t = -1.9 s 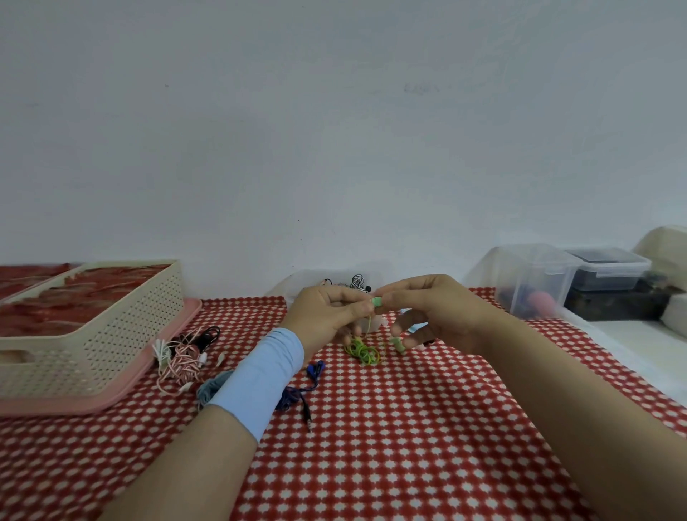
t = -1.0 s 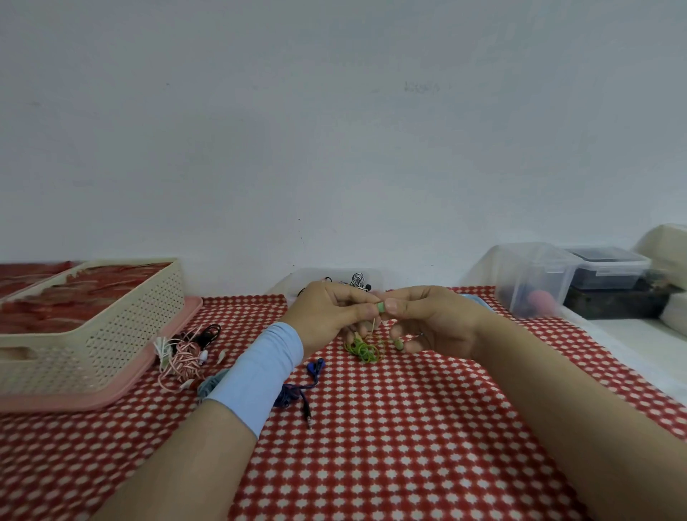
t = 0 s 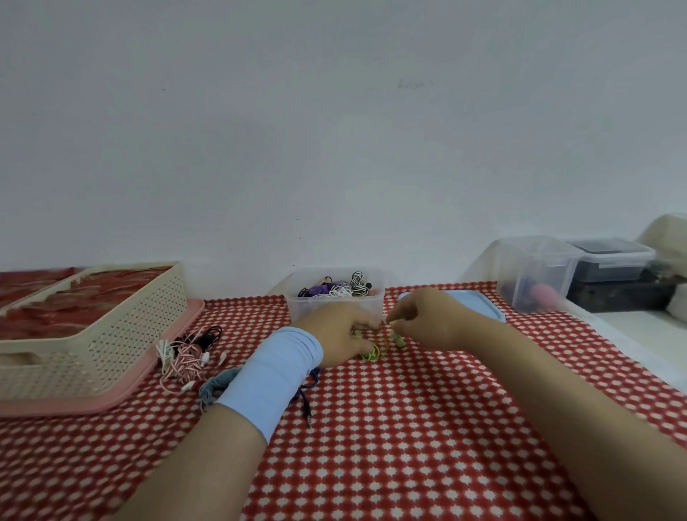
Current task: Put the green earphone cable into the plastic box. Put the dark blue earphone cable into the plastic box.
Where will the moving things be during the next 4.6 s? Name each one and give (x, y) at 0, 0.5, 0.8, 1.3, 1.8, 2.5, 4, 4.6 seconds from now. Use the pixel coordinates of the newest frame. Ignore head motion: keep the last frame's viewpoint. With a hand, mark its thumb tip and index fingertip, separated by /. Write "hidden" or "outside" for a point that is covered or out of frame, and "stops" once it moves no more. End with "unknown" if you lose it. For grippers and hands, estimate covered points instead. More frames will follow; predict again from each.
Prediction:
green earphone cable: (374, 351) (370, 333) (351, 280) (327, 290) stops
dark blue earphone cable: (303, 393) (303, 393) (303, 393) (303, 393) (303, 393) (349, 355) (345, 368) (344, 366)
left hand: (374, 344)/(382, 325) (368, 337)/(361, 338) (346, 285)/(345, 277) (328, 284)/(326, 280) (290, 288)/(296, 291) (343, 355)/(347, 346) (365, 335)/(374, 331) (371, 325)/(378, 315)
right hand: (397, 321)/(385, 320) (397, 352)/(384, 349) (388, 282)/(383, 289) (359, 272)/(346, 275) (317, 287)/(300, 301) (374, 344)/(371, 351) (412, 331)/(403, 330) (388, 315)/(390, 309)

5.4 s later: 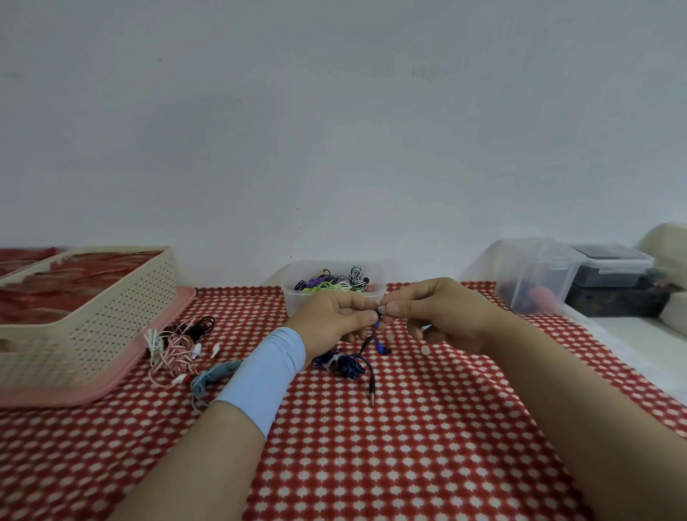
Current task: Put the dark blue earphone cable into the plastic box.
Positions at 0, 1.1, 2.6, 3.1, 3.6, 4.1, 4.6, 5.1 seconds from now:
dark blue earphone cable: (345, 363) (345, 365) (369, 362) stops
translucent ear tip: (382, 308) (383, 313) (387, 302) (377, 299) (379, 289) (384, 300) (384, 309) hidden
left hand: (373, 318)/(381, 310) (378, 318)/(383, 314) (378, 310)/(384, 305) (373, 305)/(374, 299) (372, 302)/(376, 294) (375, 307)/(382, 299) (375, 317)/(383, 306) (375, 315)/(377, 307)
right hand: (387, 311)/(379, 313) (385, 313)/(379, 316) (387, 305)/(382, 303) (381, 303)/(379, 296) (385, 289)/(378, 283) (389, 300)/(373, 295) (384, 310)/(375, 306) (383, 311)/(377, 305)

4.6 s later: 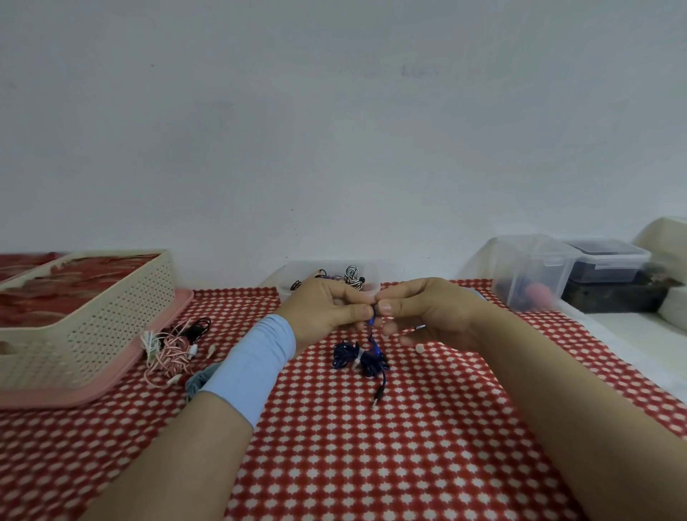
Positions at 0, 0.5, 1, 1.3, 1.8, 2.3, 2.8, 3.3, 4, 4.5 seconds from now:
dark blue earphone cable: (361, 359) (362, 358) (362, 354) (362, 354) (367, 354) (366, 356) (372, 344) stops
translucent ear tip: hidden hidden (385, 335) hidden hidden hidden hidden (380, 295) (377, 293) (377, 289)
left hand: (368, 315)/(375, 304) (368, 314)/(370, 306) (356, 330)/(364, 332) (353, 331)/(355, 329) (376, 333)/(380, 331) (367, 334)/(374, 336) (373, 318)/(374, 309) (376, 315)/(375, 301) (369, 301)/(376, 288) (368, 293)/(378, 291)
right hand: (376, 309)/(368, 305) (375, 309)/(369, 303) (390, 326)/(380, 322) (387, 335)/(379, 335) (397, 316)/(379, 317) (389, 311)/(384, 308) (381, 310)/(379, 316) (383, 300)/(377, 298) (382, 298)/(374, 298) (380, 294)/(368, 293)

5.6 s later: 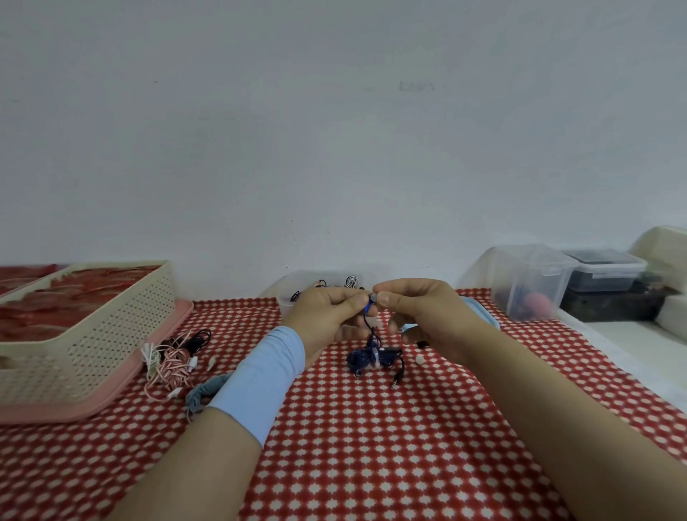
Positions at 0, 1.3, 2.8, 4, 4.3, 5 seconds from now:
translucent ear tip: (374, 298) (374, 301) (376, 309) (373, 312) stops
left hand: (365, 300)/(375, 299) (366, 308)/(374, 303) (373, 317)/(372, 309) (369, 320)/(372, 320) (371, 324)/(370, 317) (370, 316)/(373, 318)
right hand: (378, 298)/(371, 297) (383, 295)/(369, 299) (380, 309)/(371, 307) (377, 305)/(370, 314) (375, 317)/(370, 315) (375, 316)/(376, 315)

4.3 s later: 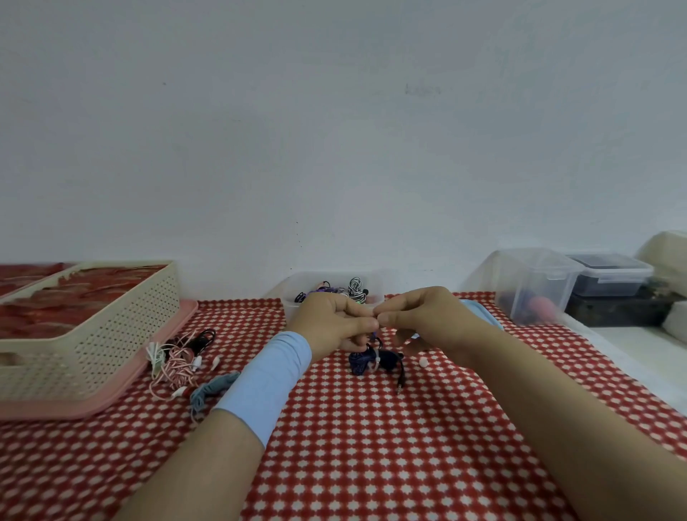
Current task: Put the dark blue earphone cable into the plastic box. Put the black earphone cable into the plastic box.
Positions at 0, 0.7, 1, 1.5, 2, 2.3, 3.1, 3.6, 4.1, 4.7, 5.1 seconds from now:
dark blue earphone cable: (376, 360) (377, 361) (378, 362) (376, 359) (359, 343) (319, 259) (313, 279) (310, 289) stops
black earphone cable: (198, 342) (198, 342) (198, 342) (198, 342) (198, 342) (198, 342) (198, 342) (196, 345) (211, 318) (360, 297) (353, 359)
left hand: (375, 326)/(374, 318) (374, 318)/(377, 320) (373, 320)/(380, 318) (361, 321)/(363, 316) (354, 333)/(353, 331) (313, 250)/(314, 249) (236, 296)/(254, 291) (185, 358)/(200, 314) (185, 329)/(222, 307) (348, 298)/(350, 293) (343, 349)/(336, 354)
right hand: (379, 319)/(374, 317) (379, 318)/(380, 317) (381, 316)/(373, 315) (383, 318)/(381, 323) (377, 346)/(368, 335) (336, 258)/(332, 252) (278, 279)/(263, 287) (207, 351)/(197, 311) (230, 314)/(227, 316) (359, 325)/(352, 318) (427, 329)/(417, 328)

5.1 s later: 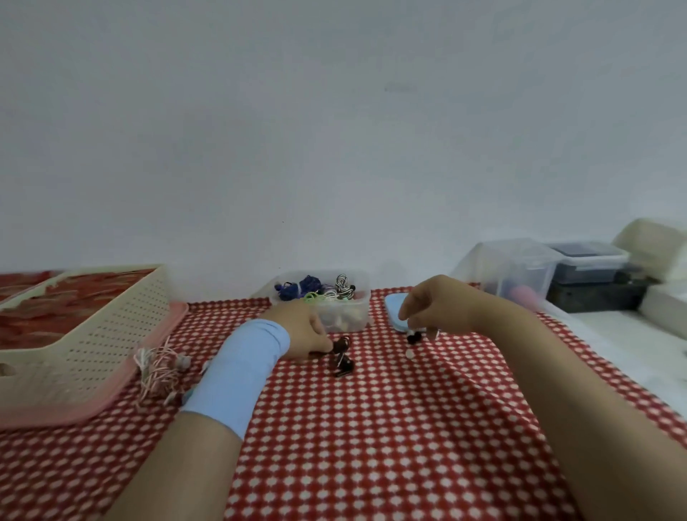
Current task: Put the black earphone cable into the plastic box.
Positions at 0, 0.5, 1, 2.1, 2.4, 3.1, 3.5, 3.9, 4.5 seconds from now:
black earphone cable: (341, 354) (338, 358) (334, 361) (348, 357) (351, 354) (351, 357) (357, 351) stops
black ear tip: (414, 337) hidden hidden (357, 307) (358, 308) (358, 306) (352, 300) stops
left hand: (331, 344)/(325, 350) (358, 369)/(362, 357) (367, 342)/(367, 326) (351, 310)/(360, 308) (352, 309)/(361, 311) (351, 307)/(364, 304) (347, 299)/(359, 297) (349, 304)/(355, 298) (348, 306)/(354, 295)
right hand: (412, 322)/(402, 321) (396, 332)/(392, 331) (373, 321)/(371, 323) (362, 310)/(349, 307) (363, 310)/(350, 307) (359, 308)/(346, 304) (358, 299)/(351, 295) (356, 304)/(351, 297) (358, 299)/(350, 297)

